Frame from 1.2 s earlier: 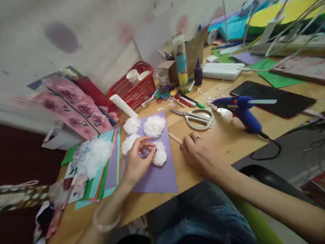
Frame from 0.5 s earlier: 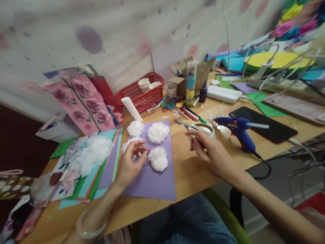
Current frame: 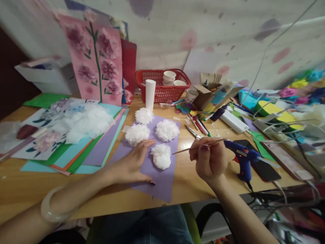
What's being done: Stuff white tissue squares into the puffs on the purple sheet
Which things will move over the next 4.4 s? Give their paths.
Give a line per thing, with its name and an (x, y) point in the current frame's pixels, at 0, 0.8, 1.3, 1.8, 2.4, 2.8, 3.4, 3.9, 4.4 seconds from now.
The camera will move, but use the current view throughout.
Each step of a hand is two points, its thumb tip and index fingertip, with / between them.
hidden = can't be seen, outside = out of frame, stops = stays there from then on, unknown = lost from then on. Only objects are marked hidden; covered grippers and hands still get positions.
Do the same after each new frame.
flat wooden stick: (198, 146) (179, 143) (188, 134) (191, 131) (189, 133) (189, 133) (184, 139) stops
white tissue square: hidden hidden hidden hidden hidden (104, 114) (161, 144) (159, 144) (160, 148)
left hand: (154, 184)/(158, 143) (153, 183)/(159, 147) (153, 184)/(158, 145) (109, 133)/(119, 138) (104, 120)/(108, 117) (105, 108)/(100, 110) (162, 142)/(159, 139) (158, 145)/(157, 134) (160, 146)/(160, 135)
right hand: (200, 145)/(194, 148) (178, 143)/(176, 146) (194, 130)/(192, 134) (191, 125)/(190, 135) (195, 127)/(186, 134) (195, 127)/(186, 132) (189, 131)/(180, 139) stops

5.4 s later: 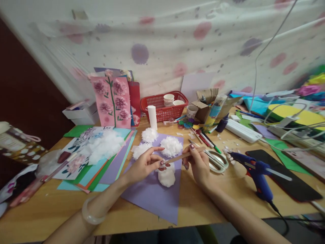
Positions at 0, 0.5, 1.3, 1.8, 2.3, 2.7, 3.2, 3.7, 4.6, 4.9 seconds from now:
flat wooden stick: (185, 155) (192, 154) (193, 157) (194, 161) (191, 161) (192, 161) (193, 150) (189, 137) (187, 141) (186, 142)
white tissue square: (163, 165) (166, 162) (176, 165) (177, 167) (177, 166) (175, 166) hidden hidden hidden hidden
left hand: (165, 163)/(164, 151) (167, 162)/(164, 148) (170, 167)/(168, 150) (168, 166)/(171, 150) (167, 164)/(171, 150) (154, 154)/(154, 142) (114, 136)/(115, 132) (117, 140)/(120, 134) (116, 139)/(116, 127) (116, 139)/(116, 128)
right hand: (190, 145)/(184, 155) (199, 144)/(192, 154) (194, 149)/(187, 159) (194, 153)/(188, 164) (190, 153)/(186, 163) (192, 152)/(186, 163) (193, 144)/(191, 150) (188, 130)/(187, 134) (186, 134)/(183, 139) (185, 136)/(181, 141)

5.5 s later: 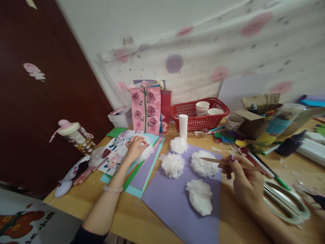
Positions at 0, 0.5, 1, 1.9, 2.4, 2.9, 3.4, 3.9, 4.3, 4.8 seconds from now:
flat wooden stick: (230, 163) (231, 163) (231, 164) (219, 171) (216, 172) (220, 171) (219, 173) (238, 174) (238, 187) (240, 184)
white tissue square: hidden (141, 133) (152, 142) (188, 173) (188, 174) (190, 177) (192, 180) (196, 180) (212, 193) (221, 197)
left hand: (145, 145)/(146, 146) (142, 135)/(142, 132) unknown
right hand: (230, 157)/(223, 162) (232, 156)/(223, 160) (231, 157)/(223, 161) (221, 162)/(218, 170) (220, 162)/(217, 171) (222, 159)/(220, 169) (220, 162)/(216, 173) (243, 161)/(233, 173) (240, 173)/(231, 186) (242, 171)/(229, 182)

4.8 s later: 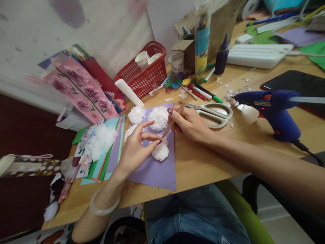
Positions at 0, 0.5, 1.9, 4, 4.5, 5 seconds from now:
flat wooden stick: (173, 121) (180, 121) (174, 127) (180, 110) (176, 111) (177, 112)
left hand: (160, 140)/(154, 123) (160, 139)/(160, 122) (142, 159)/(142, 146) (89, 138)/(90, 129) (97, 124)/(95, 121) (89, 128)/(83, 122)
right hand: (166, 109)/(170, 124) (175, 108)/(176, 126) (167, 121)/(171, 132) (173, 101)/(178, 109) (168, 102)/(176, 112) (169, 103)/(175, 114)

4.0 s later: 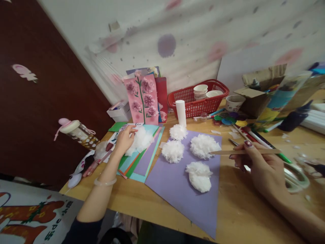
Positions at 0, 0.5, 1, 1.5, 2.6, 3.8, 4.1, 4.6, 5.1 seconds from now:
flat wooden stick: (244, 152) (242, 152) (242, 153) (241, 154) (238, 159) (241, 159) (243, 158) (239, 160) (232, 159)
white tissue square: hidden (134, 125) (137, 124) (133, 125) (206, 161) (210, 169) (210, 168) (200, 161) (216, 175)
left hand: (133, 134)/(136, 127) (139, 124)/(137, 121) (134, 125)/(130, 118) (133, 133)/(132, 124) (205, 161)/(201, 148) (209, 170)/(206, 152) (210, 164)/(210, 153) (197, 161)/(192, 143) (208, 174)/(207, 151)
right hand: (243, 141)/(236, 149) (242, 141)/(235, 151) (240, 142)/(233, 152) (239, 142)/(232, 153) (239, 146)/(231, 158) (244, 144)/(239, 159) (243, 145)/(238, 159) (237, 144)/(233, 159) (230, 144)/(227, 160)

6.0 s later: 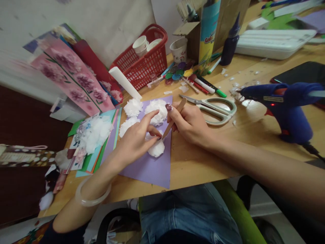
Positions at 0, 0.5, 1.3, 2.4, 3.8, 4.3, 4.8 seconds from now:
flat wooden stick: (174, 119) (173, 121) (172, 120) (173, 109) (164, 114) (163, 121) (171, 110)
white tissue square: hidden hidden hidden (93, 118) (134, 127) (146, 136) (150, 137)
left hand: (157, 137)/(161, 113) (138, 152)/(136, 135) (145, 165)/(141, 143) (96, 118)/(98, 116) (128, 130)/(130, 117) (143, 136)/(146, 120) (146, 140)/(147, 122)
right hand: (167, 106)/(171, 123) (166, 110)/(172, 126) (166, 110)/(169, 126) (167, 103)/(167, 111) (162, 102)/(165, 116) (159, 108)/(162, 123) (167, 98)/(171, 111)

